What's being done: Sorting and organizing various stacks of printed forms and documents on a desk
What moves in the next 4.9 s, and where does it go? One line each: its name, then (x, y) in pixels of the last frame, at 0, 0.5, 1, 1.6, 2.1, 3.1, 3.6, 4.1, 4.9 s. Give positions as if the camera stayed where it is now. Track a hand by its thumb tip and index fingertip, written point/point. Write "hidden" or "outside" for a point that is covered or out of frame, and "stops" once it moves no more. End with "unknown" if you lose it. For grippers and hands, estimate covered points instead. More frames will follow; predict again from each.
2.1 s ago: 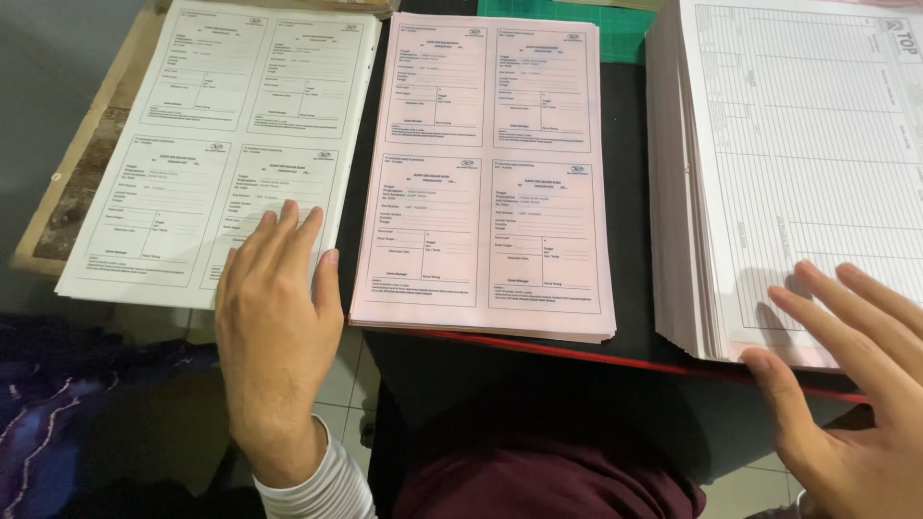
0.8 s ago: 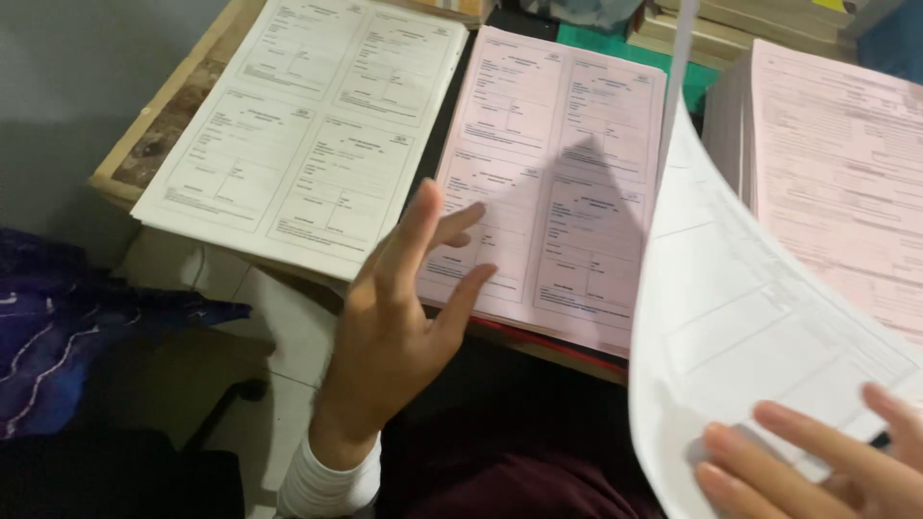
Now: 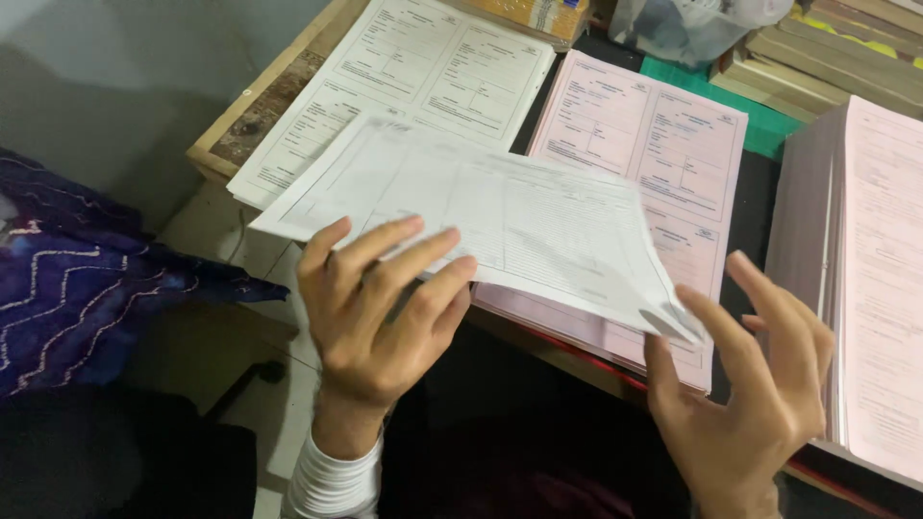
white TOP ruled form: (483, 223) (486, 238) (402, 192) (393, 134) (397, 128) (402, 122) stops
left hand: (470, 257)/(473, 269) (381, 278)/(291, 251) (325, 231)/(349, 227) (442, 262)/(397, 190) (449, 253)/(404, 177) (426, 257)/(390, 181) (481, 305)/(458, 222) (623, 348)/(586, 321) (631, 350)/(600, 325)
right hand: (664, 310)/(675, 306) (614, 237)/(598, 237) (595, 279)/(607, 250) (631, 328)/(630, 316) (623, 325)/(622, 317) (628, 315)/(632, 303) (643, 330)/(648, 315) unknown

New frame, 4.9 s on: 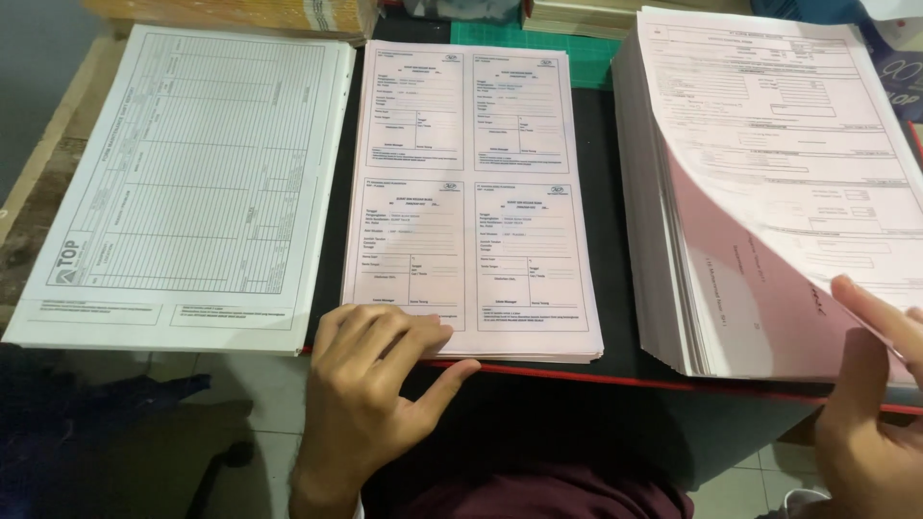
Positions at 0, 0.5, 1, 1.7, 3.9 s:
pink sectioned form: (595, 235) (558, 257) (462, 214) (448, 203) (436, 213)
left hand: (479, 356)/(442, 340) (391, 383)/(358, 317) (377, 389)/(346, 302) (399, 361)/(364, 320) (439, 350)/(408, 343)

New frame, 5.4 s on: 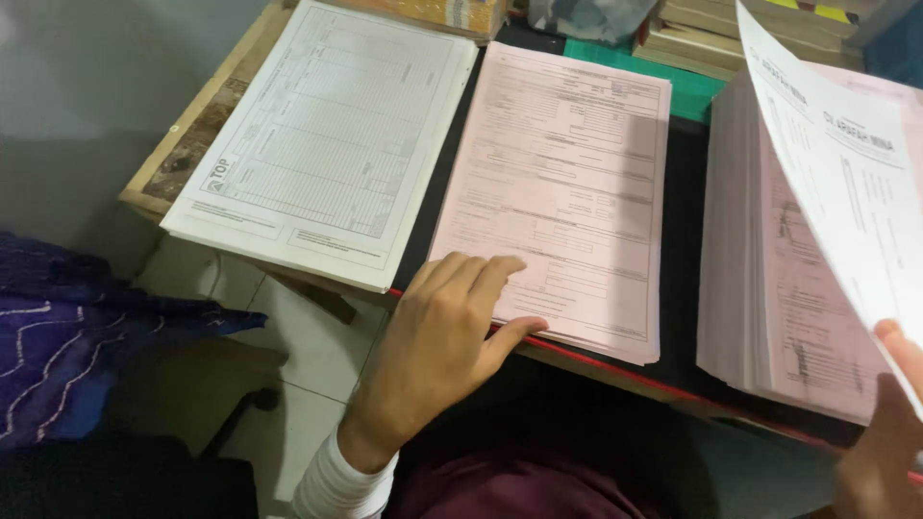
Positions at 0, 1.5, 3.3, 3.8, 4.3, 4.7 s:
white CV. Arafah Mina receipt sheet: (851, 202) (210, 160) (184, 143) stops
smudged pink sectioned form: (815, 303) (815, 303) (815, 303) (725, 234) (473, 224) (438, 203)
left hand: (544, 325)/(518, 269) (184, 249)/(158, 210) (400, 341)/(400, 320) (412, 340)/(413, 328) (340, 305)/(349, 258) (406, 335)/(376, 272)
right hand: (879, 374)/(889, 325) (358, 272)/(320, 238) unknown

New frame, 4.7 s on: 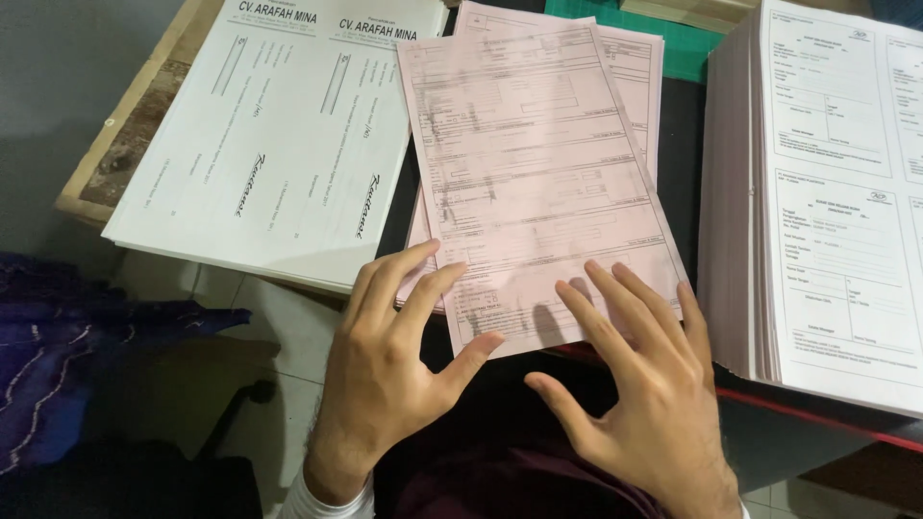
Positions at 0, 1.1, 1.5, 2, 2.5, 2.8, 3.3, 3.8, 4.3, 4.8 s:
left hand: (504, 333)/(460, 266) (465, 318)/(456, 272) (491, 72)/(463, 52) (523, 25)/(478, 21) (524, 26)/(483, 15) (637, 205)/(588, 144) (592, 339)/(569, 312) (573, 339)/(559, 294) (561, 339)/(553, 290) (562, 337)/(556, 290)
right hand: (528, 373)/(561, 286) (561, 332)/(586, 287) (564, 332)/(590, 287) (569, 335)/(597, 289) (568, 338)/(596, 289) (567, 341)/(593, 293) (596, 354)/(616, 323) (796, 319)/(823, 277) (776, 330)/(818, 292) (895, 330)/(913, 269)

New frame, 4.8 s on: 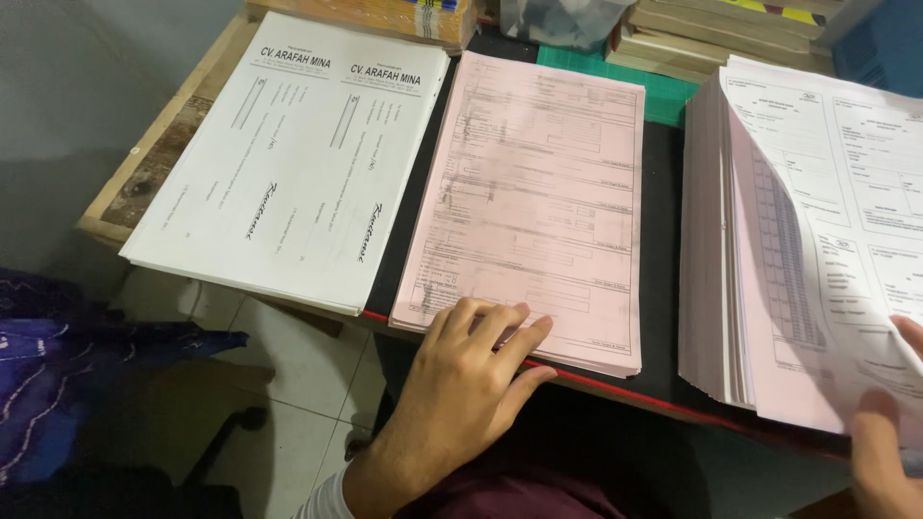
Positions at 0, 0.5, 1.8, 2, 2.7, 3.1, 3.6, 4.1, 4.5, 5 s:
white four-panel form: (851, 231) hidden (272, 174) (267, 162) (299, 166) (306, 162) stops
pink sheet with dense table: (779, 274) (779, 274) (779, 274) (779, 274) (779, 274) (779, 274) (779, 274) (779, 274) (844, 251) (852, 260)
left hand: (552, 370)/(546, 322) (607, 369)/(599, 317) (133, 305)/(99, 234) (137, 315)/(121, 236) (161, 270)/(141, 238) (173, 318)/(147, 265) (297, 348)/(272, 272) (522, 411)/(516, 371) (513, 392)/(504, 363) (497, 360)/(489, 341)

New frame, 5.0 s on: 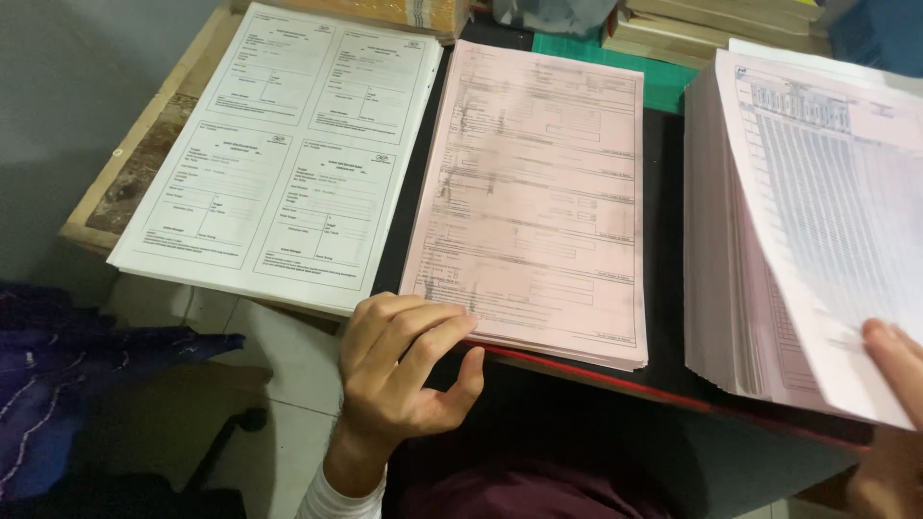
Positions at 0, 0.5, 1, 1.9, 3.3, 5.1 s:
pink sheet with dense table: (836, 231) (572, 205) (563, 193) (540, 193) stops
left hand: (480, 343)/(471, 325) (428, 337)/(423, 285) (481, 344)/(471, 274) (461, 333)/(451, 288) (542, 344)/(533, 328) (597, 414)/(571, 306)
right hand: (837, 428)/(815, 322) (555, 306)/(521, 273) (548, 350)/(556, 295) (573, 351)/(590, 299) (572, 342)/(594, 301) unknown

